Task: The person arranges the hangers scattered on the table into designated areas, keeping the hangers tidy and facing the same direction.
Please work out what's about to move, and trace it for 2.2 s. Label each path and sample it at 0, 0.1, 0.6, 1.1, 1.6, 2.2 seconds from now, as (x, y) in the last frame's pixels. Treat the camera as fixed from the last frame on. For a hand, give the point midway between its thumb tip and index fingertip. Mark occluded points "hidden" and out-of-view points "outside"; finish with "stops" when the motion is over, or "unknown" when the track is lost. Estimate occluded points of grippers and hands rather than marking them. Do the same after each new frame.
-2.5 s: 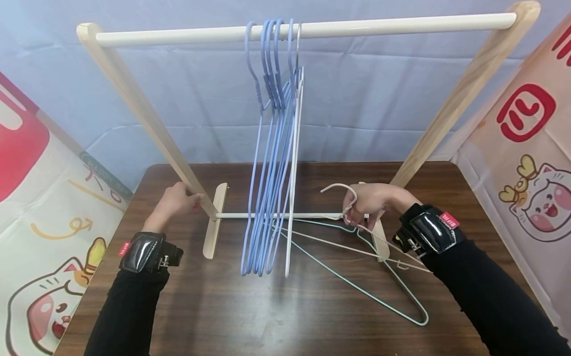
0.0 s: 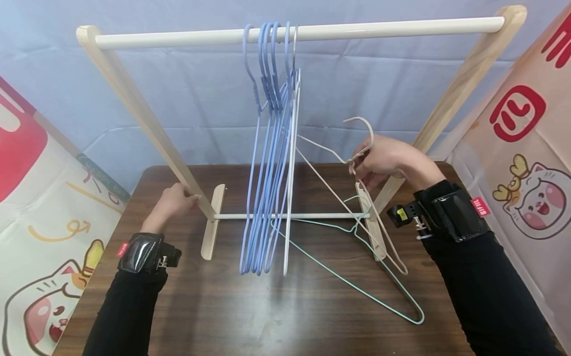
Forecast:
beige wire hanger: (348, 188) (348, 187) (351, 177) (357, 168) (363, 161) hidden
right hand: (359, 177) (358, 176) (361, 167) (369, 159) (375, 151) unknown

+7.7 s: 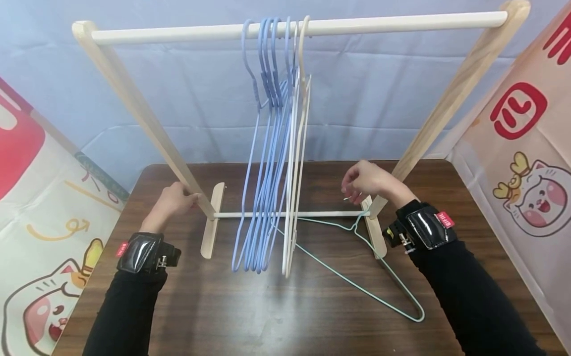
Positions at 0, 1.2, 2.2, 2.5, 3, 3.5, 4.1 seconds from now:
right hand: (352, 190) (364, 232) stops

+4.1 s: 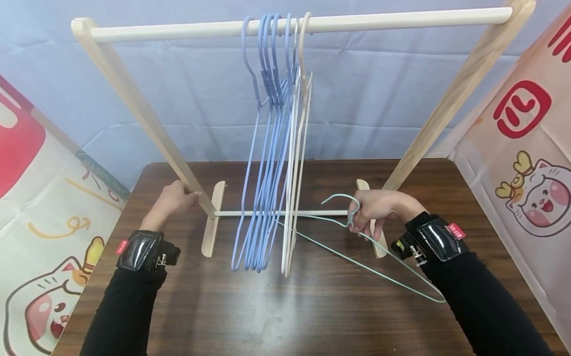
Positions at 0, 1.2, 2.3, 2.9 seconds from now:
mint green wire hanger: (352, 242) (362, 205) (363, 179) hidden
right hand: (361, 231) (374, 202) (375, 174) unknown

